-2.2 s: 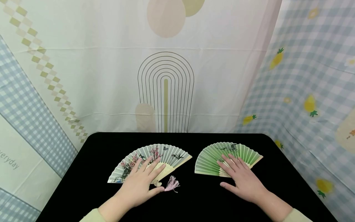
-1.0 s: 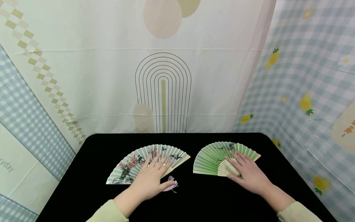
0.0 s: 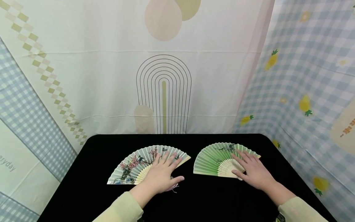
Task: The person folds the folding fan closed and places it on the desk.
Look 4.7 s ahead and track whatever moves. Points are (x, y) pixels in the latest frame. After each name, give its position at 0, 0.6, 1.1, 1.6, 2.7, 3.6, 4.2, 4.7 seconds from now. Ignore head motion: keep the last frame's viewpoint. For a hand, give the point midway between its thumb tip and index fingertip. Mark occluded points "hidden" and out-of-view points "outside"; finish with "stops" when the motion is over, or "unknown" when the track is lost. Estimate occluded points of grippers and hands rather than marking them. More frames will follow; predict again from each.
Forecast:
left hand: (184, 166) (188, 164) (191, 163) (193, 163) (198, 164) unknown
right hand: (233, 163) (237, 160) (240, 158) (243, 156) (252, 155) (253, 155) unknown

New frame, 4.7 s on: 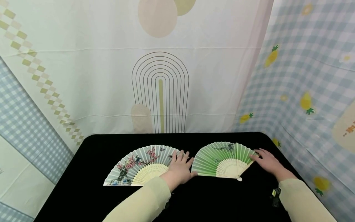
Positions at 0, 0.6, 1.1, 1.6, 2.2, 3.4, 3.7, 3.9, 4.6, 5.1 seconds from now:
right hand: (253, 153) (252, 150) (254, 149) (255, 146) (256, 146) (257, 143) (257, 142) (258, 142) (262, 141) (263, 139)

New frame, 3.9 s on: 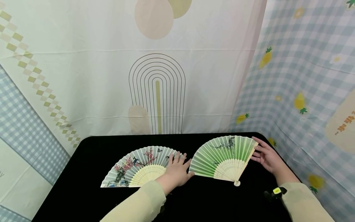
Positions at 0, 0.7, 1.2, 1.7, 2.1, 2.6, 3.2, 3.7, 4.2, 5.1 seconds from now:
green folding fan: (224, 157) (225, 154) (225, 153) (224, 152) (224, 152) (222, 150) (222, 150) (220, 150) (217, 149) (212, 150)
left hand: (195, 165) (194, 161) (194, 157) (193, 157) (191, 157) (188, 154) (187, 154) (185, 152) (184, 149) (180, 147)
right hand: (254, 141) (258, 140) (258, 139) (258, 139) (257, 139) (256, 138) (256, 138) (254, 139) (252, 139) (246, 139)

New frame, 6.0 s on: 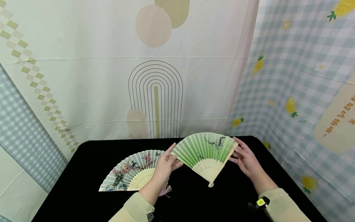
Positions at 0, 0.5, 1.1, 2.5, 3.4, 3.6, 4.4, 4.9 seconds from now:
green folding fan: (206, 155) (204, 157) (204, 158) (201, 160) (200, 162) (200, 163) stops
right hand: (235, 142) (233, 142) (230, 143) (225, 143) (221, 144) (220, 145) (217, 144) (215, 145)

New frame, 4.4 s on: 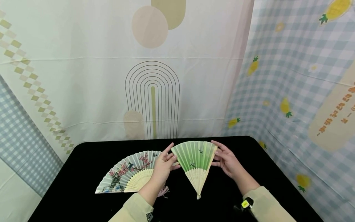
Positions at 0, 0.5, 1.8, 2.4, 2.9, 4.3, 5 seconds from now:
green folding fan: (195, 164) (194, 164) (194, 167) (193, 167) (193, 168) (192, 171) (192, 172)
right hand: (214, 144) (212, 145) (208, 146) (206, 147) (205, 147) (201, 149) (200, 150)

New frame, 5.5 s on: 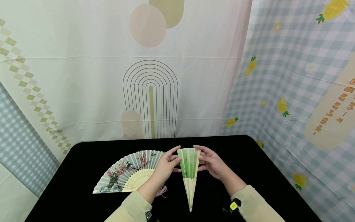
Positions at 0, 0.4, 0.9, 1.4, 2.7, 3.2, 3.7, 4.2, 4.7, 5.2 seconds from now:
right hand: (196, 150) (196, 151) (196, 151) (196, 151) (196, 150) (194, 154) (194, 156) (193, 157) stops

